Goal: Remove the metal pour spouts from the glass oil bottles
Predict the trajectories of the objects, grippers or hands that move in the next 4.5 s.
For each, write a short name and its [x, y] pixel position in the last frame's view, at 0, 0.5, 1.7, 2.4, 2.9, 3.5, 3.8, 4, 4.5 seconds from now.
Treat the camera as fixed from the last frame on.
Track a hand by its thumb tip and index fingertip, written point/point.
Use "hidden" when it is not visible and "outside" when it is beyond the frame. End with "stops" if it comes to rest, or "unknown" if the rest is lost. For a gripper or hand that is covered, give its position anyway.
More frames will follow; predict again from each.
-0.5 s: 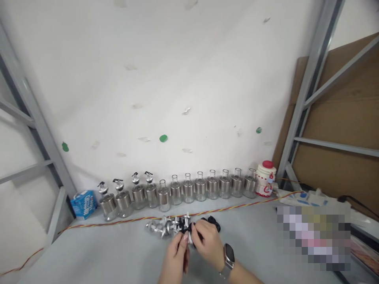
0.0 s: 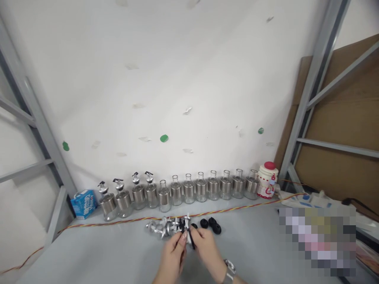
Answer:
metal pour spout: [188, 237] [189, 242] [183, 244] [178, 233] [182, 239] [186, 235] [184, 239] stops
black spout stopper cap: [192, 239] [193, 246] [188, 241] [203, 224] stops
left hand: [186, 233]/[187, 247] [186, 243]/[186, 248] [182, 235]/[180, 254] [177, 228]/[179, 241] [179, 230]/[184, 243] [180, 238]/[180, 242] [177, 236]/[180, 241] stops
right hand: [189, 226]/[195, 241] [188, 228]/[189, 242] [188, 232]/[186, 243] [200, 219]/[200, 220] [189, 247]/[176, 228] [185, 240]/[182, 231] [185, 246]/[180, 236] [185, 248]/[181, 241] [183, 245]/[178, 243]

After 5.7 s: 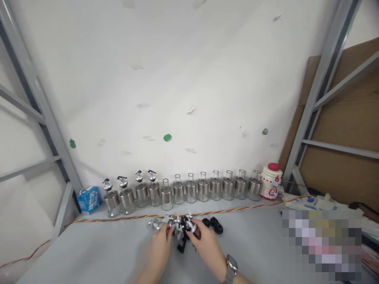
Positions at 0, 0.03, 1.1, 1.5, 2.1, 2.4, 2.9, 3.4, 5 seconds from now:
metal pour spout: [191, 226] [191, 226] [176, 240] [178, 243] [178, 248] [178, 249] [179, 248] [180, 247] [170, 228]
left hand: [172, 227]/[172, 230] [172, 227]/[172, 230] [173, 222]/[179, 223] [175, 225]/[180, 227] [177, 225]/[182, 230] [177, 228]/[180, 232] [178, 227]/[180, 227] [178, 226]/[180, 226] [171, 229]/[167, 221]
right hand: [190, 231]/[188, 221] [190, 231]/[189, 221] [182, 244]/[178, 224] [181, 244]/[176, 230] [180, 244]/[178, 237] [181, 243]/[180, 243] [183, 240]/[181, 242] [184, 238]/[181, 240] [196, 218]/[192, 212]

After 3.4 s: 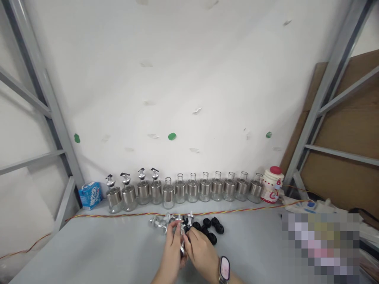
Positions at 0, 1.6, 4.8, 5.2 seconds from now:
glass oil bottle with steel sleeve: [157, 192] [157, 192] [185, 254] [189, 255]
metal pour spout: [182, 245] [172, 227] hidden hidden
metal pour spout: [155, 174] [155, 174] [185, 224] [188, 227]
left hand: [181, 224]/[182, 224] [173, 228]/[169, 219] unknown
right hand: [187, 237]/[183, 239] [198, 217]/[194, 211] [188, 237]/[185, 252] [186, 264]/[186, 221]

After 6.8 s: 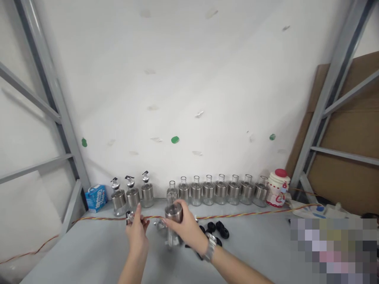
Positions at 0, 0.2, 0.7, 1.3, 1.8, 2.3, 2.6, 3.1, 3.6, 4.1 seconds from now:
glass oil bottle with steel sleeve: [174, 219] [159, 199] stops
metal pour spout: [130, 218] [132, 219] [134, 216] [191, 233] [195, 242] [195, 243] [198, 248] [198, 244] stops
left hand: [140, 206]/[138, 216] [141, 210]/[140, 216] [143, 209]/[142, 213] [198, 236]/[195, 224] [193, 233]/[195, 221] [197, 245]/[196, 230] [195, 241]/[192, 241] [191, 235]/[195, 234] stops
right hand: [168, 222]/[173, 207] [152, 205]/[160, 190] [156, 204]/[161, 189] [194, 241]/[188, 235] [193, 253]/[189, 253] [193, 258]/[185, 242] [193, 257]/[191, 253] [195, 243]/[193, 244] [197, 241]/[195, 242] [196, 244]/[194, 245]

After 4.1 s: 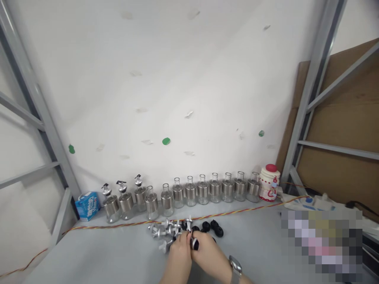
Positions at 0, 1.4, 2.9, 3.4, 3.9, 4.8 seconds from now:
metal pour spout: [193, 243] [195, 247] [187, 256] [191, 244] [180, 240] [179, 238]
black spout stopper cap: [196, 245] [197, 253] hidden [194, 246] [186, 241] [191, 233]
left hand: [186, 236]/[191, 235] [189, 244]/[193, 246] unknown
right hand: [190, 245]/[187, 246] [190, 227]/[191, 243] [188, 247]/[189, 258] [190, 228]/[192, 249] [184, 246]/[185, 243] [190, 239]/[191, 235]

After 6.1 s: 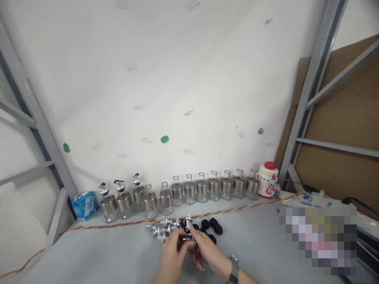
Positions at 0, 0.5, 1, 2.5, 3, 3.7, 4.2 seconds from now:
metal pour spout: [187, 238] [189, 236] [191, 240] [192, 246] [193, 249] [191, 245] [189, 230]
left hand: [189, 240]/[188, 237] [184, 236]/[187, 231] [184, 239]/[189, 230] [186, 235]/[191, 239] [185, 243]/[190, 247] [160, 212]/[166, 225] [176, 226]/[180, 235]
right hand: [189, 224]/[185, 241] [192, 224]/[187, 227] [188, 247]/[184, 236] [195, 246]/[191, 243] [192, 252]/[191, 253] [191, 254]/[189, 255] [186, 241]/[187, 240]

